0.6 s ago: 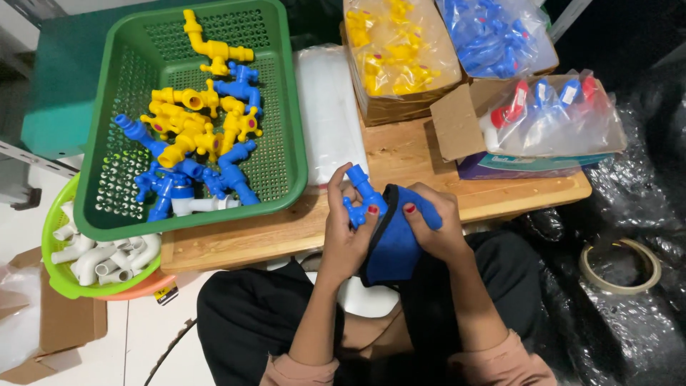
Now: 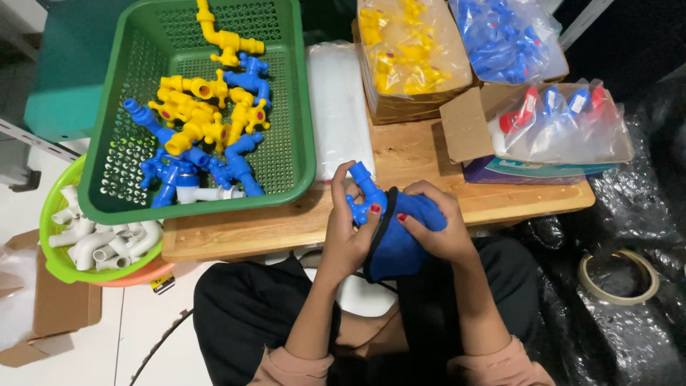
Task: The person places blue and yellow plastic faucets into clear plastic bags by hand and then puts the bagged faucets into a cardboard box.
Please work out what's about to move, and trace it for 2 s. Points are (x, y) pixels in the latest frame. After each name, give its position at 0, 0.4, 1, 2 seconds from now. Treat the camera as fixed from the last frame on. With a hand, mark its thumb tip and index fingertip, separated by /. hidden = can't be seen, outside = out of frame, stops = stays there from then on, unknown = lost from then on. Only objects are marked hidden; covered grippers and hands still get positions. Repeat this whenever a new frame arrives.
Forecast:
left hand: (374, 205)/(349, 164) (369, 201)/(345, 161) (377, 207)/(357, 165) (383, 211)/(349, 180)
right hand: (400, 215)/(405, 201) (393, 226)/(398, 195) (408, 203)/(401, 206) (425, 197)/(413, 190)

